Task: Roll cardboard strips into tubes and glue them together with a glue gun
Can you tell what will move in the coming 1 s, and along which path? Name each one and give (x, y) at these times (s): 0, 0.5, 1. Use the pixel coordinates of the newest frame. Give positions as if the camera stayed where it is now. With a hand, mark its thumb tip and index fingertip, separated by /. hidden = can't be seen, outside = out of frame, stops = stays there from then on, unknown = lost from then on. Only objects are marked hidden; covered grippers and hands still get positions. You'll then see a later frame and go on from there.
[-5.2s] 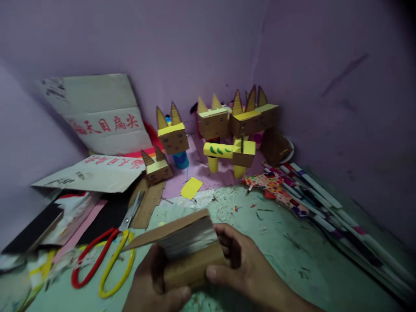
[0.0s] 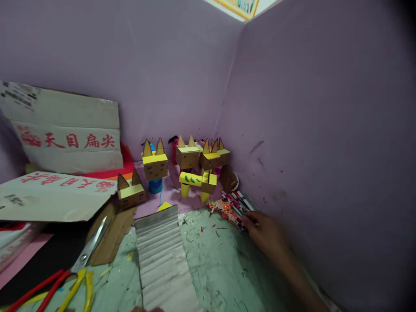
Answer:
floral patterned glue gun: (226, 211) (223, 210) (245, 229)
right hand: (245, 215)/(242, 215) (231, 217)/(233, 216) (247, 251)/(243, 239)

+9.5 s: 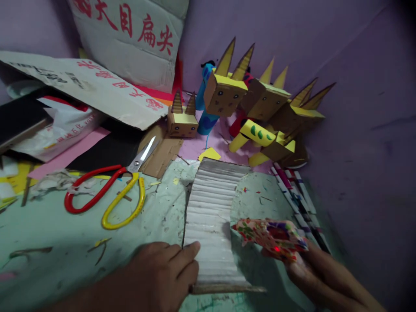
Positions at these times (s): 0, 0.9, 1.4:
floral patterned glue gun: (273, 237) (253, 233) (262, 235)
right hand: (287, 262)/(276, 233) (264, 253)/(243, 219) (274, 253)/(256, 219)

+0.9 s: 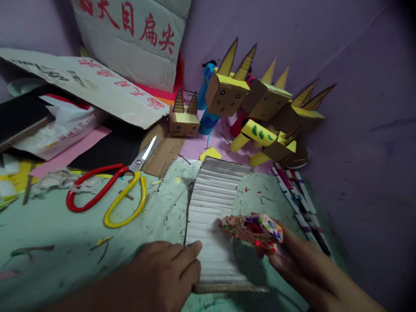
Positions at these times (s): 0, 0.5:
floral patterned glue gun: (255, 232) (264, 235)
right hand: (266, 251)/(245, 219) (276, 252)/(258, 219)

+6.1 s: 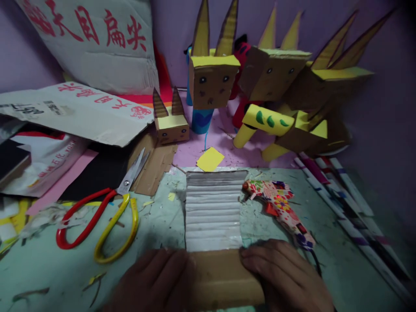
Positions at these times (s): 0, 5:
right hand: (260, 266)/(243, 263) (229, 181)/(218, 171)

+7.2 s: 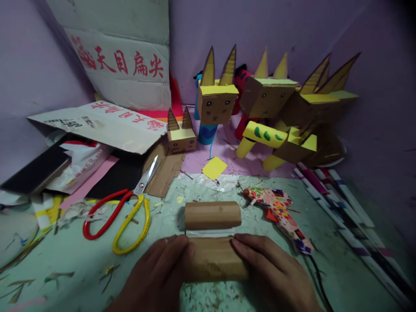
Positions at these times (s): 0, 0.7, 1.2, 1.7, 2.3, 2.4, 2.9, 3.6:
corrugated cardboard strip: (213, 243) (213, 234) (213, 233) (210, 230) (221, 222) (220, 218) (214, 220) (221, 229)
left hand: (169, 265)/(190, 249) (177, 240)/(188, 233) (177, 239)/(187, 232) (178, 230)/(182, 233) (221, 236)/(217, 203) (216, 234)/(212, 201) (197, 233)/(216, 203) (190, 214)/(192, 204)
right hand: (248, 255)/(231, 244) (249, 237)/(233, 228) (246, 229)/(233, 226) (240, 229)/(229, 228) (236, 226)/(229, 226) (236, 228)/(232, 230) (244, 247)/(239, 246) (245, 230)/(242, 228)

